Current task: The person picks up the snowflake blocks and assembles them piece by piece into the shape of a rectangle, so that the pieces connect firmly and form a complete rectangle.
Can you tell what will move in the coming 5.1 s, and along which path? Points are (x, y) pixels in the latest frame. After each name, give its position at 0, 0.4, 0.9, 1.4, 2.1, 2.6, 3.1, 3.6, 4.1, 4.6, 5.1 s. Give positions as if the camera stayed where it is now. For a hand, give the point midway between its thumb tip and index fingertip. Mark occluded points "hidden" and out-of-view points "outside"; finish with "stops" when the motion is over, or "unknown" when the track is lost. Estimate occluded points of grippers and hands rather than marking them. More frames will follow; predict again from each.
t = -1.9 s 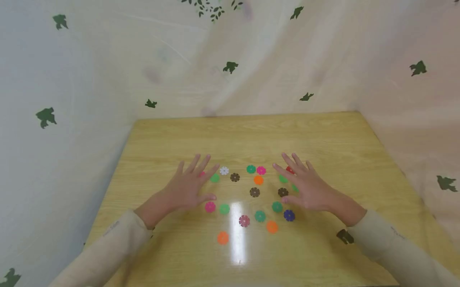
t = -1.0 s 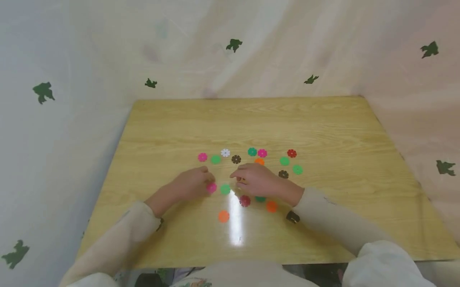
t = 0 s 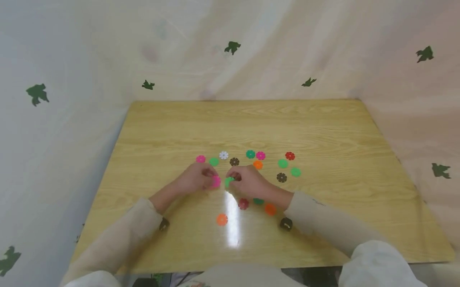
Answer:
pink snowflake block: (216, 183) (221, 177) (224, 179) (227, 173) (226, 170) (228, 170) (228, 169) (231, 173) (234, 175) (239, 185) (234, 185)
light green snowflake block: (229, 183) (231, 174) (232, 176) (235, 170) (235, 168) (236, 167) (235, 167) (238, 168) (239, 169) (239, 176) (235, 176)
red snowflake block: (243, 204) (243, 204) (243, 204) (243, 204) (243, 201) (246, 164) (245, 165) (245, 165) (245, 164) (238, 167) (236, 168)
left hand: (217, 179) (223, 175) (226, 175) (229, 169) (229, 166) (231, 167) (231, 167) (233, 169) (235, 170) (238, 173) (235, 170)
right hand: (228, 183) (231, 177) (232, 179) (238, 171) (243, 199) (247, 163) (245, 164) (244, 164) (244, 163) (236, 166) (255, 179)

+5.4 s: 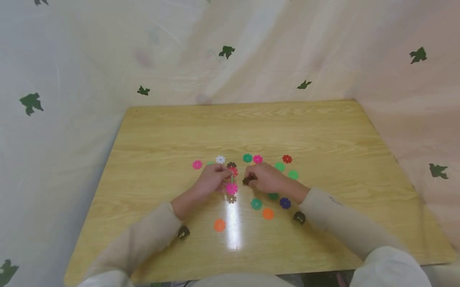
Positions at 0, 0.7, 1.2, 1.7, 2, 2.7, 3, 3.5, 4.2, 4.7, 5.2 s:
pink snowflake block: (232, 189) (233, 195) (230, 196) (233, 198) (233, 195) (235, 198) (236, 200) (233, 204) (232, 200) stops
light green snowflake block: (233, 180) (235, 187) (232, 187) (234, 189) (233, 187) (237, 189) (236, 191) (234, 194) (234, 191) stops
red snowflake block: (234, 172) (237, 179) (236, 181) (235, 181) (234, 179) (238, 181) (238, 182) (237, 186) (236, 184) stops
brown snowflake block: (247, 180) (238, 171) (236, 173) (234, 173) (233, 172) (237, 172) (237, 173) (237, 177) (236, 176) stops
orange snowflake block: (256, 169) (256, 169) (256, 169) (256, 169) (256, 169) (242, 164) (240, 164) (238, 169) (238, 168) stops
left hand: (233, 173) (236, 179) (234, 181) (235, 181) (233, 179) (237, 180) (238, 182) (236, 185) (235, 179) (236, 171) (233, 170)
right hand: (248, 182) (238, 170) (237, 172) (241, 166) (256, 166) (243, 162) (239, 161) (236, 166) (237, 165) (244, 163) (263, 163)

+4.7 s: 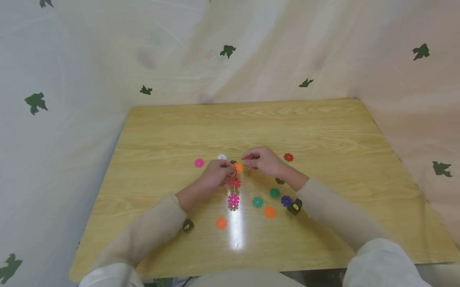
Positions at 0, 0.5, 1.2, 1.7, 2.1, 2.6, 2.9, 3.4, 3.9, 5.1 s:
pink snowflake block: (234, 200) (234, 197) (234, 199) (235, 203) (233, 207) (232, 211) (232, 212) (228, 209) (235, 208) (229, 210)
light green snowflake block: (234, 191) (234, 189) (234, 190) (235, 193) (236, 198) (234, 202) (234, 202) (230, 200) (236, 199) (230, 201)
red snowflake block: (235, 183) (234, 182) (234, 183) (236, 185) (238, 190) (237, 194) (236, 194) (234, 192) (237, 191) (233, 193)
brown snowflake block: (236, 175) (234, 174) (234, 175) (236, 178) (239, 182) (238, 185) (238, 186) (236, 184) (237, 182) (235, 185)
orange snowflake block: (237, 168) (235, 166) (235, 168) (237, 170) (241, 174) (240, 178) stops
pink snowflake block: (259, 159) (259, 159) (261, 160) (252, 159) (244, 164) (243, 168) (242, 169) (240, 169) stops
teal snowflake block: (248, 156) (248, 156) (248, 156) (248, 156) hidden hidden hidden hidden (250, 156) (238, 163)
left hand: (237, 169) (234, 169) (235, 170) (237, 172) (240, 176) (238, 179) (238, 180) (238, 178) (238, 177) (235, 179)
right hand: (245, 162) (264, 162) (261, 162) (251, 159) (245, 164) (242, 167) (241, 170) (243, 159) (249, 157) (238, 160)

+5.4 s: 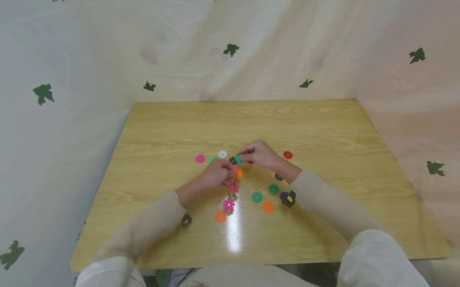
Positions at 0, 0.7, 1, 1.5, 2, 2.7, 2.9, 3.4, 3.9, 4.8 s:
pink snowflake block: (229, 205) (230, 204) (231, 204) (234, 206) (237, 206) (233, 197) (232, 197) (233, 196) (233, 196) (233, 200)
brown snowflake block: (235, 181) (236, 180) (236, 180) (238, 181) (238, 181) (231, 174) (231, 174) (232, 174) (231, 173) (234, 177)
orange snowflake block: (238, 173) (239, 172) (237, 173) (239, 174) (239, 173) (230, 166) (230, 167) (232, 167) (230, 165) (234, 170)
pink snowflake block: (238, 166) (239, 165) (237, 166) (239, 167) (239, 166) (229, 159) (229, 159) (230, 159) (229, 158) (233, 162)
teal snowflake block: (239, 159) (240, 158) (239, 159) (240, 159) (239, 158) (229, 152) (230, 152) (231, 152) (228, 152) (234, 155)
teal snowflake block: (257, 197) (257, 197) (257, 197) (257, 197) (257, 197) (256, 196) (256, 194) (256, 192) (255, 185) (247, 158)
left hand: (235, 175) (236, 171) (238, 166) (240, 161) (239, 159) (228, 154) (229, 154) (230, 154) (228, 153) (233, 156)
right hand: (239, 156) (240, 155) (239, 155) (240, 155) (242, 155) (253, 196) (254, 197) (255, 195) (254, 187) (247, 159)

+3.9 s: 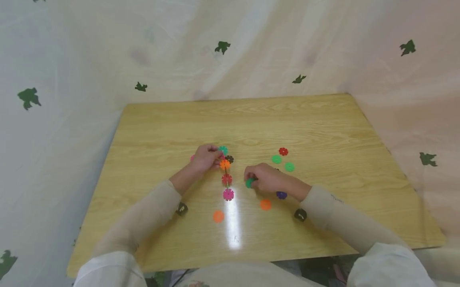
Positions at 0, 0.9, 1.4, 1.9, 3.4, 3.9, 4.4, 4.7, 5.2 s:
teal snowflake block: (250, 183) (241, 156) (236, 152) (236, 154) (226, 146) stops
right hand: (249, 185) (241, 158) (238, 154) (237, 156) (274, 170) (275, 174) (276, 174) (274, 173) (274, 171)

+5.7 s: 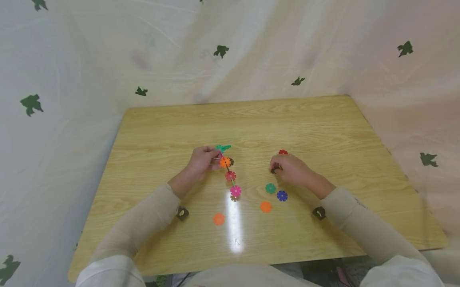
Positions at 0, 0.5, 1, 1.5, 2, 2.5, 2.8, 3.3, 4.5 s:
pink snowflake block: (236, 191) (235, 191) (235, 190) (237, 191) (240, 197) (240, 204) stops
light green snowflake block: (234, 183) (233, 183) (232, 182) (234, 183) (237, 189) (239, 195) (242, 198) (244, 200) (241, 197)
red snowflake block: (231, 176) (230, 176) (229, 175) (232, 176) (235, 181) (237, 187) (240, 190) (242, 191) (239, 189)
brown snowflake block: (228, 169) (227, 168) (227, 168) (229, 169) (233, 173) (236, 179) (238, 182) (240, 183) (237, 181)
orange snowflake block: (225, 163) (225, 162) (224, 162) (226, 162) (231, 166) (235, 171) stops
pink snowflake block: (222, 155) (222, 155) (221, 154) (222, 155) (228, 159) (233, 163) (235, 166) (237, 168) (233, 167)
teal snowflake block: (220, 149) (220, 149) (219, 148) (220, 149) (227, 152) (233, 156) (234, 159) (236, 161) (232, 160)
teal snowflake block: (226, 147) (225, 147) (224, 146) (226, 147) (234, 151) (240, 155) (241, 158) (242, 160) (238, 159)
brown snowflake block: (275, 170) (273, 168) (272, 166) (258, 163) (250, 153) (248, 156) (248, 158) (249, 159) (245, 157)
left hand: (220, 151) (220, 151) (219, 151) (221, 152) (228, 156) (233, 159) (234, 162) (235, 163) (232, 162)
right hand: (274, 170) (274, 168) (272, 167) (260, 162) (251, 153) (248, 155) (248, 156) (251, 155) (255, 158)

